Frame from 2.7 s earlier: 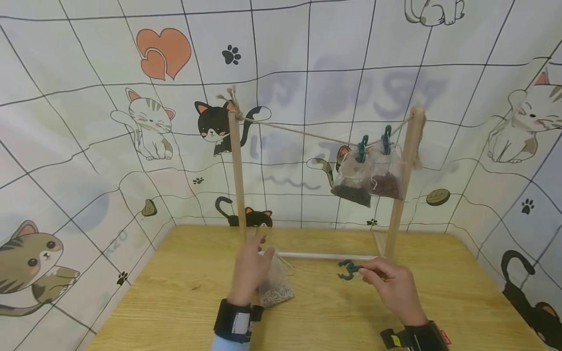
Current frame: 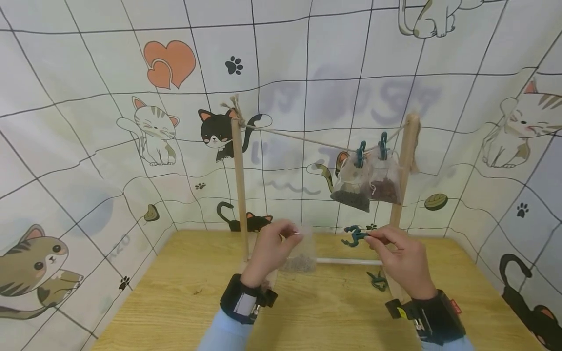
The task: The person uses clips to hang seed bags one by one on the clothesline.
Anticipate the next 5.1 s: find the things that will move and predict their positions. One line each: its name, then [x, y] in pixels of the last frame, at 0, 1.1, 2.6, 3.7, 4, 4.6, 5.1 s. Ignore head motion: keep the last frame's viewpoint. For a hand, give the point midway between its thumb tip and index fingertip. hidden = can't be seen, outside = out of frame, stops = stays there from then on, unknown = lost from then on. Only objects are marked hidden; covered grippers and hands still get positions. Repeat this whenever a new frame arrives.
mesh bag of pale seeds: [299, 252] [312, 191] [319, 184] [323, 188] stops
dark green clip: [354, 235] [346, 145] [329, 152] stops
left hand: [304, 235] [318, 166] [325, 158] [296, 180] [286, 194] [285, 226] [290, 244]
right hand: [369, 239] [361, 140] [334, 151] [371, 151] [388, 174] [387, 225] [380, 248]

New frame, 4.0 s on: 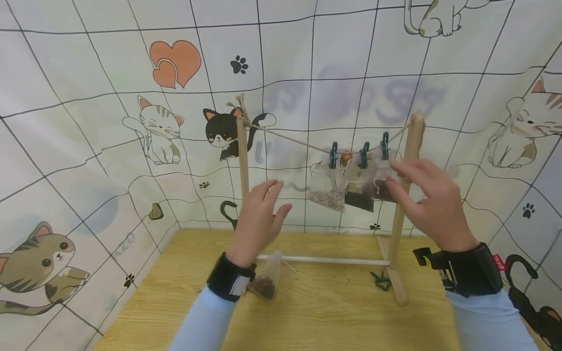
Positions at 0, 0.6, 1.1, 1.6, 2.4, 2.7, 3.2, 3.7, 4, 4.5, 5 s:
dark green clip: [381, 281] [381, 281] [381, 281] [381, 281] [381, 281] [377, 275] [376, 279] [368, 272] [344, 259] [323, 260] [322, 263]
left hand: [290, 193] [289, 225] [294, 244] [299, 253] [337, 278] [342, 284] [341, 283] [333, 274] [332, 267] stops
right hand: [394, 174] [391, 224] [384, 248] [380, 259] [383, 273] [380, 276] [380, 284] [368, 277] [347, 266] [328, 269] [339, 263]

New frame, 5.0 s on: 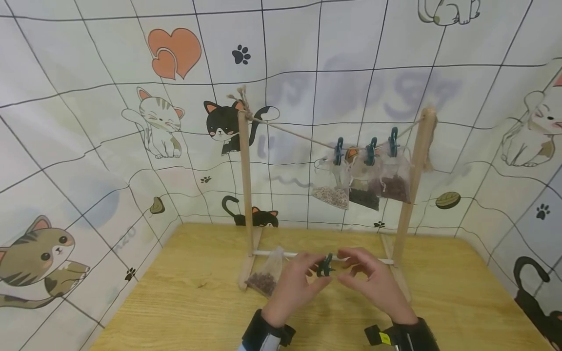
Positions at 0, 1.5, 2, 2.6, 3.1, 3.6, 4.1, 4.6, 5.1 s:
mesh bag of brown seeds: [265, 275] [265, 275] [272, 279] [273, 279] [272, 279] [275, 271] [267, 259] [266, 241] [281, 204]
dark green clip: [325, 265] [333, 273] [335, 275] [336, 275] [337, 274] [340, 266] [342, 234] [338, 204] [326, 154]
left hand: [333, 268] [279, 249] [279, 255] [280, 256] [283, 261] [287, 255] [287, 237] [293, 213] [295, 179]
right hand: [342, 262] [344, 269] [346, 270] [348, 270] [348, 270] [354, 264] [358, 235] [355, 203] [343, 151]

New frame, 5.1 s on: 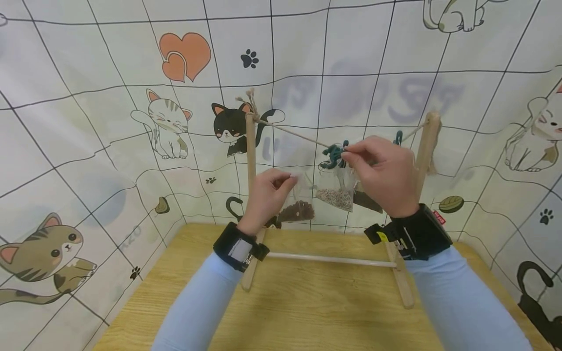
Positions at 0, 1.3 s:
mesh bag of brown seeds: [297, 200] [304, 176]
dark green clip: [333, 156] [310, 142]
left hand: [300, 180] [306, 150]
right hand: [349, 153] [319, 132]

